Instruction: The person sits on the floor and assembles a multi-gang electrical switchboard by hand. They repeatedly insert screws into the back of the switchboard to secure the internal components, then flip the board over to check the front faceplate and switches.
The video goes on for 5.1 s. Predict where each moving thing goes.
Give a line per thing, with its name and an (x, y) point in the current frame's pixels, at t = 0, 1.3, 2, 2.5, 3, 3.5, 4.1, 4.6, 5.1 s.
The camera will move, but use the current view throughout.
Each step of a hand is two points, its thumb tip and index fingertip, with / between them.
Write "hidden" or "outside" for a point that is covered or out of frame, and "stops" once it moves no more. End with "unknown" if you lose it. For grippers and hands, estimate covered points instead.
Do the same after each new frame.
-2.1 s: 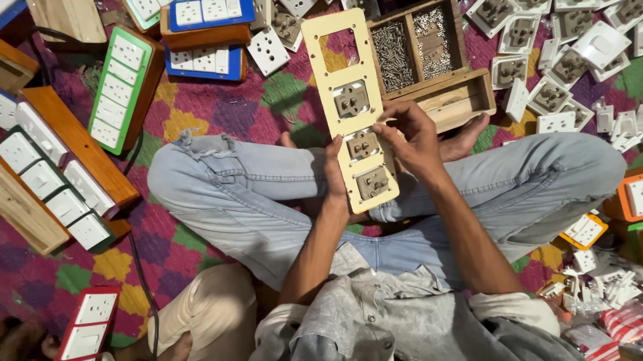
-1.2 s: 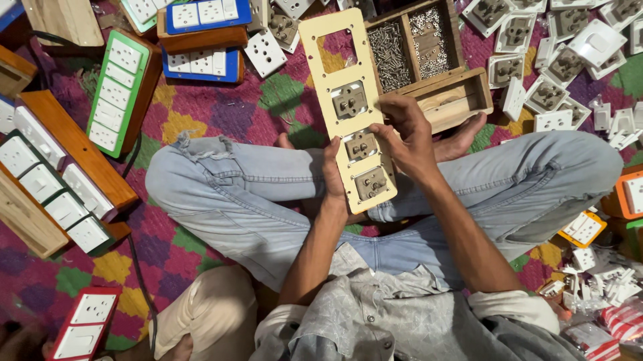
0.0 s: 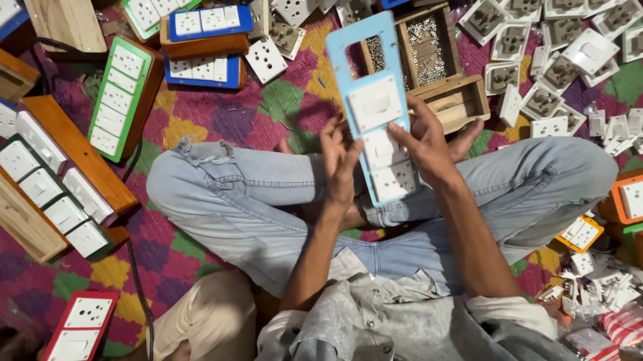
blue and cream switchboard faceplate: (374, 110) (355, 144) stops
small metal screw: hidden hidden hidden hidden hidden hidden (390, 85) (372, 125) (368, 125)
left hand: (359, 143)/(341, 116) (359, 133)/(351, 130) (358, 133)/(349, 128) (358, 132)/(350, 126) (356, 133)/(348, 126) (353, 133)/(343, 125) stops
right hand: (389, 126)/(392, 96) (439, 73)/(431, 58) (430, 68)/(433, 66) (439, 58)/(439, 54) (397, 83)/(396, 70) (393, 91)/(396, 83) (394, 83)/(397, 82) (382, 127)/(375, 120) (376, 127)/(372, 122)

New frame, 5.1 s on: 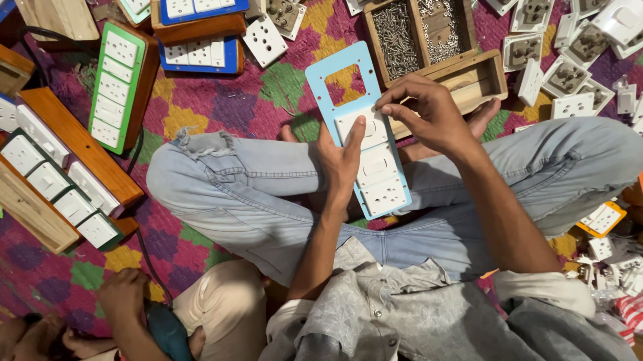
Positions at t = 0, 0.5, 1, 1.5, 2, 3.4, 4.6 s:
blue and cream switchboard faceplate: (358, 130) (358, 130) (357, 131) (356, 131) (357, 131) (437, 112) (352, 109)
left hand: (361, 120)/(349, 112) (360, 120)/(349, 112) (357, 121)/(346, 111) (353, 118)/(342, 107) (353, 120)/(343, 108) (386, 205)/(394, 156) (330, 134)/(380, 112)
right hand: (384, 110)/(380, 105) (383, 108)/(379, 104) (374, 111)/(375, 87) (376, 110)/(371, 90) (376, 108)/(377, 95) (457, 76)/(439, 76) (447, 37)/(443, 13)

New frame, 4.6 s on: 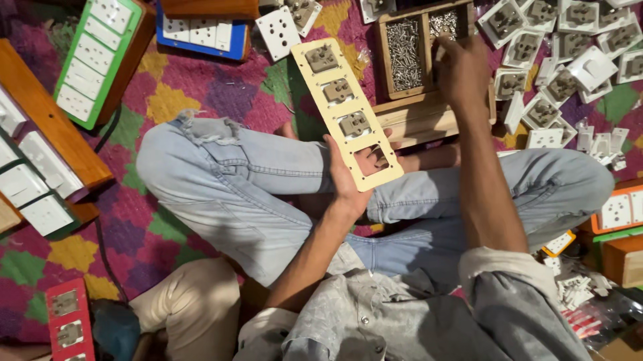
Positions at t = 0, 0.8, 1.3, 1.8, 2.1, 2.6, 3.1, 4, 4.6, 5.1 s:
right hand: (440, 60)/(440, 37) (439, 48)/(446, 46) (388, 132)/(387, 120) (382, 135)/(381, 126) (381, 134)/(381, 129) (373, 130)/(382, 130) (379, 146)/(382, 130) (378, 145)/(380, 131) (376, 147)/(381, 136) (374, 146)/(381, 131)

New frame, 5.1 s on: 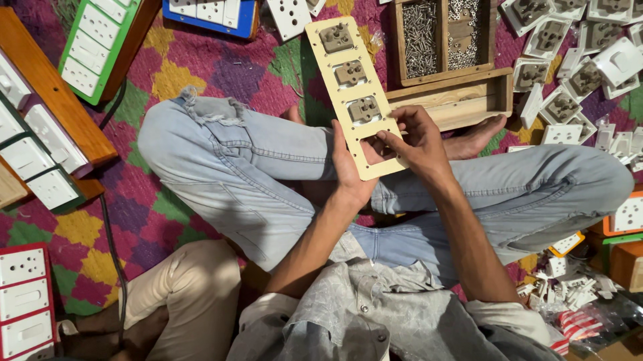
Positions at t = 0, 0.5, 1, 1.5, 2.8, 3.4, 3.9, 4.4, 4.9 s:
blue and cream switchboard faceplate: (357, 97) (357, 98) (357, 98) (359, 95) (362, 138) (361, 137) (361, 136) (363, 134) (339, 131)
small metal screw: hidden hidden hidden hidden hidden hidden hidden (415, 54) (403, 141)
left hand: (332, 121)/(376, 109) (332, 123)/(372, 110) (335, 127)/(376, 119) (336, 118)/(380, 109) (384, 161)/(386, 127) (382, 160)/(380, 123) (385, 158)/(383, 123) (386, 157)/(383, 121) (373, 151)/(363, 123)
right hand: (382, 135)/(391, 119) (383, 136)/(389, 121) (373, 177)/(386, 134) (384, 159)/(381, 148) (428, 65)/(423, 60) (418, 58)/(417, 57) (410, 71)/(406, 59) (422, 48)/(423, 50) (407, 138)/(411, 134)

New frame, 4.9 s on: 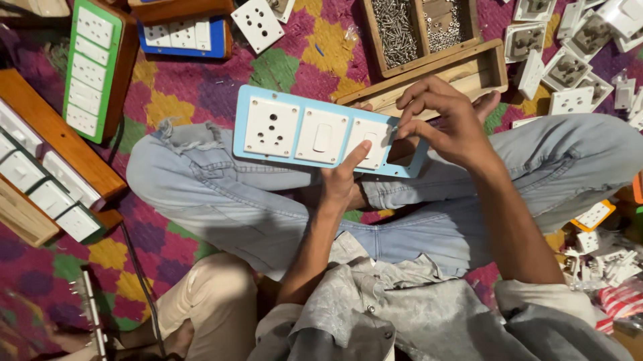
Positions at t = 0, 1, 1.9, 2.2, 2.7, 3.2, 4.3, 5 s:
blue and cream switchboard faceplate: (332, 131) (326, 131) (343, 130) (344, 128) (360, 129) (327, 123) (362, 131) (363, 133)
left hand: (368, 147)/(355, 120) (359, 144)/(346, 122) (398, 186)/(405, 180) (382, 182)/(388, 138) (364, 163)/(397, 109) (293, 120)/(343, 94) (335, 121)/(380, 111) (333, 114)/(381, 106)
right hand: (398, 130)/(402, 126) (385, 129)/(385, 119) (402, 91)/(415, 122) (399, 88)/(403, 120) (439, 71)/(422, 102) (435, 32)/(438, 15) (435, 25)/(429, 23) (426, 22)/(432, 19)

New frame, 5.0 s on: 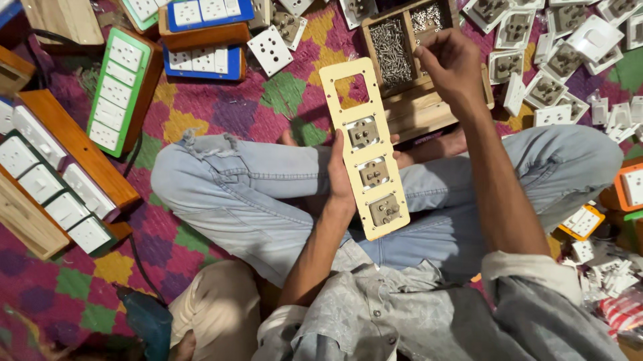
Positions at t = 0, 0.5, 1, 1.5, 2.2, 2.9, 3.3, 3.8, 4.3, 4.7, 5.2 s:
small metal nut: (418, 44) (384, 112) (376, 115) (375, 112) (378, 114) (376, 114) (376, 114) (378, 113) (379, 115) (379, 115) (375, 112)
left hand: (336, 131)/(380, 124) (343, 132)/(381, 128) (342, 131)/(381, 126) (340, 131)/(378, 123) (342, 130)/(384, 129) (340, 132)/(382, 125) (341, 132)/(384, 127) stops
right hand: (418, 51)/(424, 49) (389, 118)/(389, 106) (383, 118)/(379, 109) (380, 120)/(379, 109) (382, 118)/(383, 109) (386, 116)/(381, 108) (384, 117)/(383, 109) (379, 115)/(386, 108) (379, 116)/(385, 111) (383, 114)/(385, 107) (381, 116)/(381, 107)

